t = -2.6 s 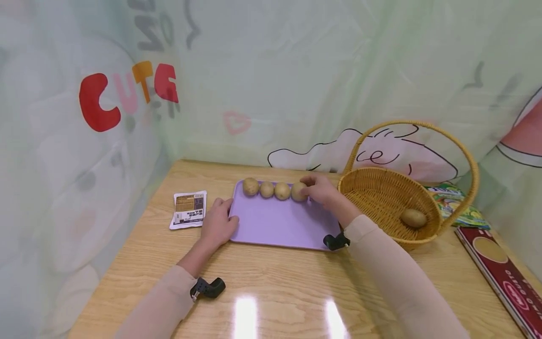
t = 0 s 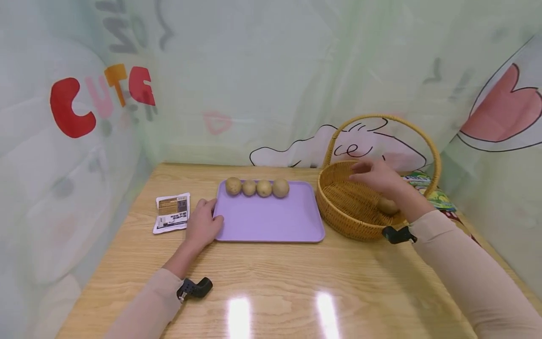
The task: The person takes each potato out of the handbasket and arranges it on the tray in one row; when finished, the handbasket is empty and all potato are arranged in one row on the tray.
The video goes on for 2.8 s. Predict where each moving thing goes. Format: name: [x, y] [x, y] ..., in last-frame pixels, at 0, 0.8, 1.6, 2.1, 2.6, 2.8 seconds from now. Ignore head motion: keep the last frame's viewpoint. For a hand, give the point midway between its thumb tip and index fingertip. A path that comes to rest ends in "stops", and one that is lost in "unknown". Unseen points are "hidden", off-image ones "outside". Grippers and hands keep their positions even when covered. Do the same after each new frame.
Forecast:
oval brown potato: [388, 205] hidden [371, 197] [356, 188] [335, 177] [327, 175]

